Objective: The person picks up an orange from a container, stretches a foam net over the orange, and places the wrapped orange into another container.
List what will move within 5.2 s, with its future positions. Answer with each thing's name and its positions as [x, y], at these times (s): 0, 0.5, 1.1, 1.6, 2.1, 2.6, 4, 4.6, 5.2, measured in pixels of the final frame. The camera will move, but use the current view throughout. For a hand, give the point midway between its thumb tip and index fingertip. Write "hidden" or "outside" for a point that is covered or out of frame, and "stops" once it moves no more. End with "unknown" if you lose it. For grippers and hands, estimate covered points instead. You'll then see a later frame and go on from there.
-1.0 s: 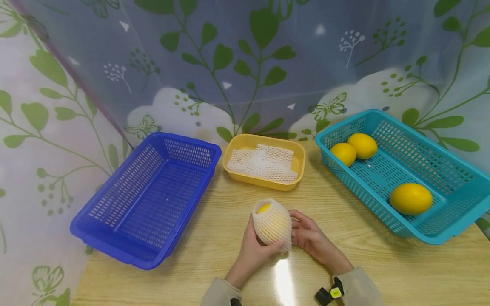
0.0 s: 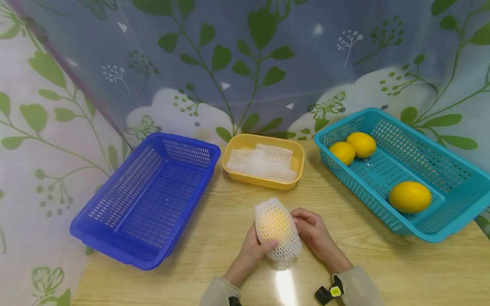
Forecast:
orange wrapped in white foam net: [276, 230] [275, 227] [280, 222] [278, 217] [275, 220] [272, 219] [243, 216] [181, 206] [158, 169]
left hand: [273, 223] [265, 217] [270, 215] [262, 213] [263, 214] [268, 213] [240, 202] [180, 187] [160, 159]
right hand: [288, 215] [288, 217] [293, 212] [294, 213] [291, 213] [287, 218] [264, 193] [236, 178] [206, 182]

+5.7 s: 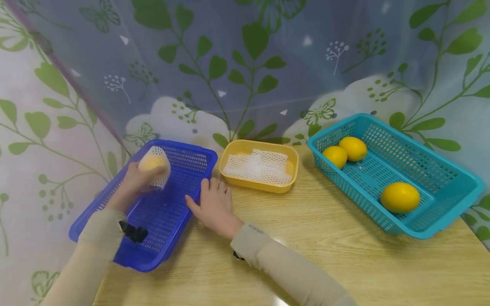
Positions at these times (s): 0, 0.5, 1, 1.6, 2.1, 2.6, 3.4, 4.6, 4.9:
orange wrapped in white foam net: [155, 167] [164, 170] [164, 175] [165, 178] [162, 179] stops
left hand: [164, 166] [166, 166] [166, 173] [165, 163] [186, 158] [210, 159] [288, 158] [357, 182] [354, 185]
right hand: [198, 191] [199, 190] [200, 190] [201, 188] [216, 177] [248, 156] [331, 128] [349, 145] [346, 147]

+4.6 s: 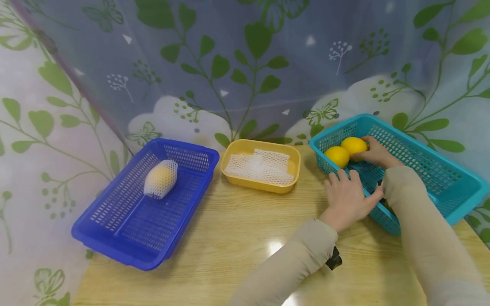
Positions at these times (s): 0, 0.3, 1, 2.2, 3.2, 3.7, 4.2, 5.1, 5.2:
bare orange: [354, 148] [353, 148] [353, 148] [359, 131] [311, 171] [286, 197] [279, 208] [271, 224] [272, 225]
left hand: [360, 182] [357, 185] [352, 187] [347, 180] [285, 203] [267, 212] [263, 209] [271, 210] [274, 213]
right hand: [352, 146] [348, 147] [347, 147] [352, 133] [304, 169] [284, 194] [274, 203] [267, 221] [268, 222]

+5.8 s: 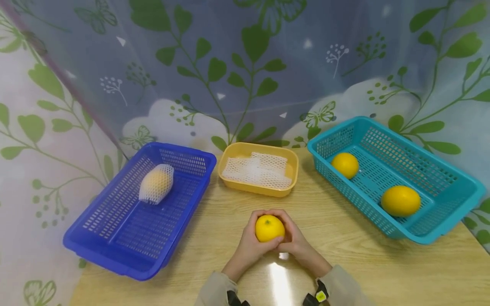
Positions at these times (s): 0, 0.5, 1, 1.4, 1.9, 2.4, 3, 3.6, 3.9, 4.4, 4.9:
right hand: [270, 226] [279, 214] [283, 191] [277, 167] [274, 156] [263, 164] [266, 173] [268, 171] [268, 166] [269, 162] [269, 156]

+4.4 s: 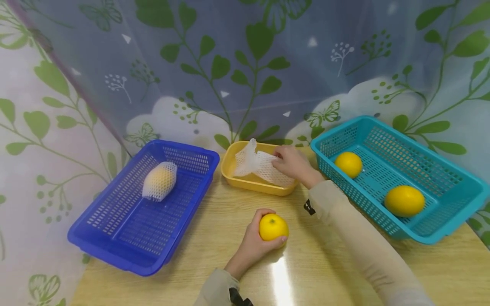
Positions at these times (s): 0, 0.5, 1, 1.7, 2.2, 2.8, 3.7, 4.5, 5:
bare orange: [273, 228] [274, 228] [273, 228] [273, 228] [273, 229] [274, 229] [277, 235] [276, 239] [275, 239]
white foam net sleeve: [271, 167] [271, 163] [274, 161] [275, 162] [276, 167] [284, 187] [284, 192] [271, 198] [265, 200]
left hand: [279, 220] [279, 220] [279, 221] [279, 220] [278, 221] [279, 222] [285, 229] [278, 220] [263, 204]
right hand: [272, 160] [272, 155] [277, 152] [276, 150] [283, 159] [288, 175] [289, 182] [280, 192] [278, 198]

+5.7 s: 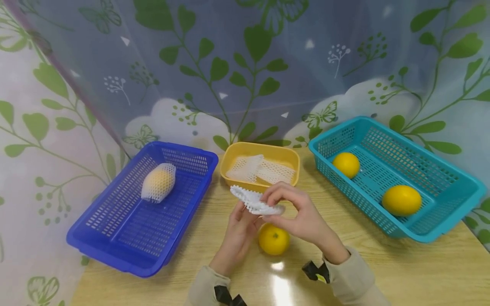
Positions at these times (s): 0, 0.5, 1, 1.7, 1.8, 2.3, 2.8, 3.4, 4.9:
white foam net sleeve: [256, 202] [262, 209] [260, 212] [255, 217] [254, 218] [257, 221] [259, 217] [262, 222] [271, 240]

